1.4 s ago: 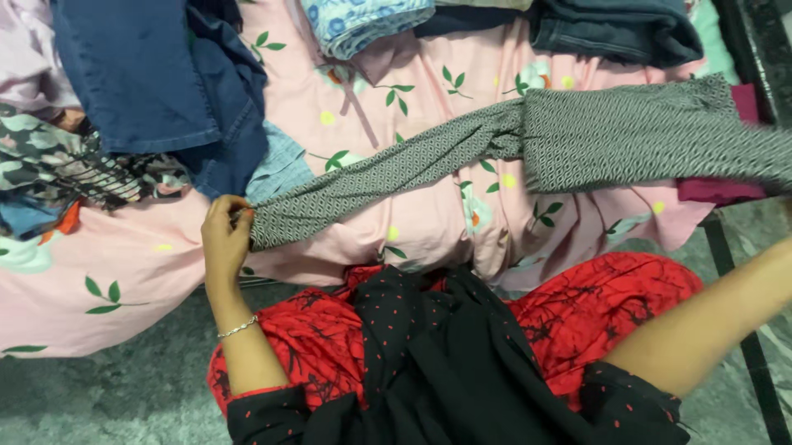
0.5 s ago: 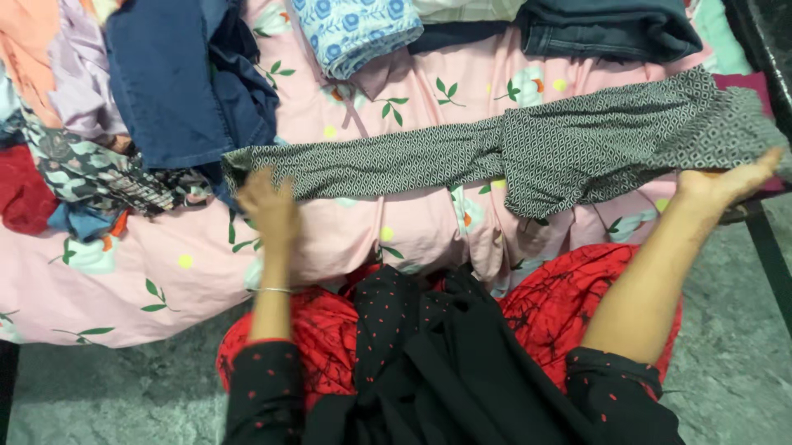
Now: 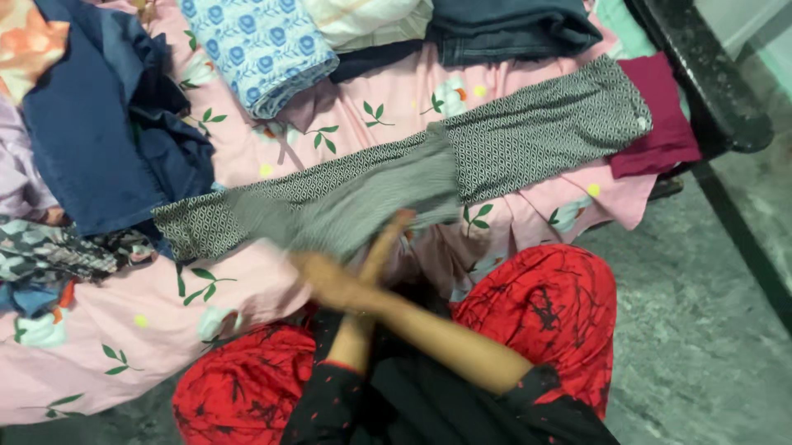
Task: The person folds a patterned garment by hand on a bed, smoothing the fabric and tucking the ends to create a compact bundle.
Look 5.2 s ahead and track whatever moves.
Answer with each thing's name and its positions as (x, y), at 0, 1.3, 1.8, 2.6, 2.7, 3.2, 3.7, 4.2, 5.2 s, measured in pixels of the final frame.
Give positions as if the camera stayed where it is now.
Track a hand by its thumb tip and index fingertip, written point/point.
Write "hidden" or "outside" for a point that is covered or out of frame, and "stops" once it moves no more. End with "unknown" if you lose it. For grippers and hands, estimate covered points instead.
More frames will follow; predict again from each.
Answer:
black-and-white patterned trousers: (427, 171) (420, 171) (434, 198) (429, 167) (437, 165) (450, 152) (450, 156) (453, 157) (443, 147)
left hand: (398, 210)/(406, 199) (254, 215)/(259, 210) (169, 245)/(168, 243) (428, 155)/(429, 147) (460, 139)/(460, 134) (463, 108)/(462, 101) (467, 128)/(464, 123) (476, 114)/(473, 109) (460, 185)/(466, 168)
right hand: (300, 283)/(294, 271) (605, 140)/(614, 146) (728, 83)/(788, 67) (585, 131)/(617, 116) (583, 130)/(616, 117) (567, 126)/(609, 97) (573, 124)/(595, 111) (583, 123)/(601, 116) (609, 119)/(611, 135)

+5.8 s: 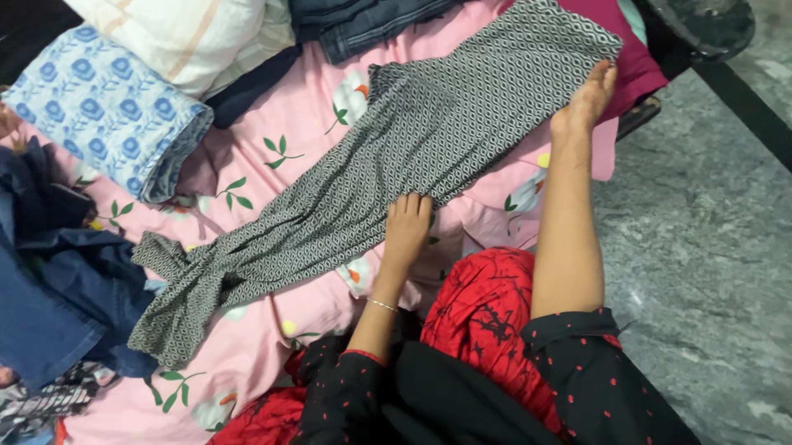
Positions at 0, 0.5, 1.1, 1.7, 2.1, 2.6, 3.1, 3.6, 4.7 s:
black-and-white patterned trousers: (377, 167) (389, 177) (402, 154) (397, 154) (384, 176) (356, 186) (360, 184) (326, 186) (344, 198)
left hand: (426, 215)/(426, 203) (392, 226)/(388, 217) (317, 259)/(308, 253) (235, 297)/(227, 307) (243, 305)/(236, 313) (180, 282)/(181, 287) (169, 288)/(142, 279) (257, 247)/(241, 245) (166, 308)/(167, 304)
right hand: (606, 59)/(599, 48) (409, 151)/(402, 124) (356, 242)/(343, 228) (353, 241)/(348, 236) (319, 279)/(299, 275) (272, 313)/(254, 297) (250, 265)/(241, 256) (275, 125)/(257, 114) (265, 213)/(258, 212)

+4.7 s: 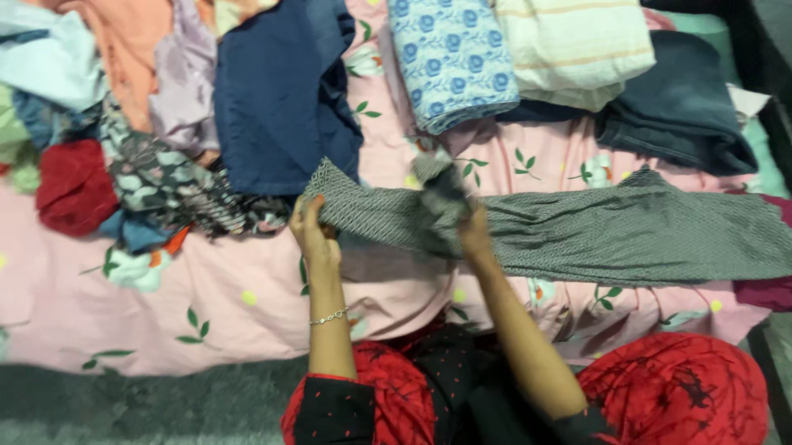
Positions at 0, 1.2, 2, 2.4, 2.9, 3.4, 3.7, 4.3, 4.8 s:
black-and-white patterned trousers: (557, 232) (530, 222) (616, 240) (586, 240) (606, 245) (604, 241) (594, 233) (494, 227) (513, 235)
left hand: (323, 201)/(322, 199) (335, 199)/(313, 202) (454, 204)/(432, 187) (398, 233)/(389, 222) (468, 215)/(453, 187) (475, 231)/(452, 219) (474, 226)/(467, 222) (415, 190)/(389, 182) (443, 244)/(428, 247)
right hand: (463, 197)/(451, 192) (361, 242)/(357, 215) (611, 233)/(603, 224) (591, 230)/(583, 221) (599, 221)/(595, 211) (562, 240)/(562, 224) (508, 291)/(516, 235) (490, 267)/(489, 232) (552, 232)/(548, 216)

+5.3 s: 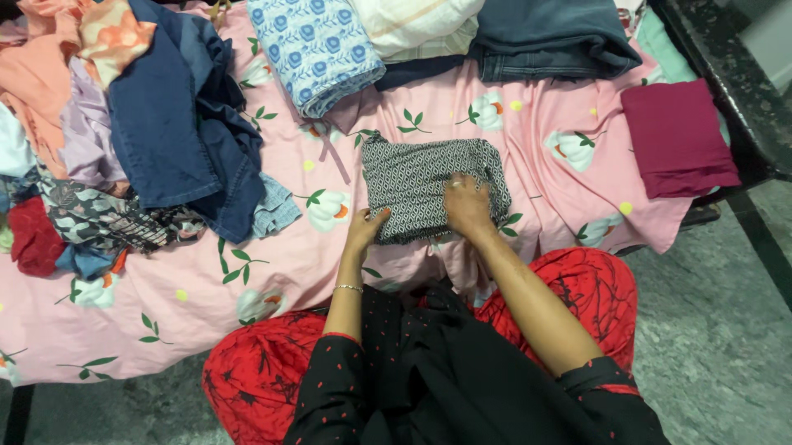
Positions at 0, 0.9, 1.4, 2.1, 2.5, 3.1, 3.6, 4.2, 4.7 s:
black-and-white patterned trousers: (433, 189) (458, 146) (528, 133) outside (290, 26) (321, 26) (297, 13) stops
lilac satin garment: (89, 133) (89, 133) (89, 133) (89, 133) (89, 133) (89, 133) (89, 133) (89, 133) (143, 138)
left hand: (385, 212)/(374, 210) (392, 221)/(377, 194) (396, 233)/(386, 207) (389, 236)/(381, 207) (374, 225)/(368, 204) (380, 229)/(376, 209) (367, 214)/(359, 195) (271, 243)/(253, 233) (262, 235)/(248, 225)
right hand: (446, 213)/(448, 189) (484, 137)/(479, 133) (552, 130)/(547, 124) outside (336, 112)/(337, 50) (355, 94)/(349, 59) (359, 138)/(366, 112) (254, 201)/(248, 186) (228, 165)/(224, 162)

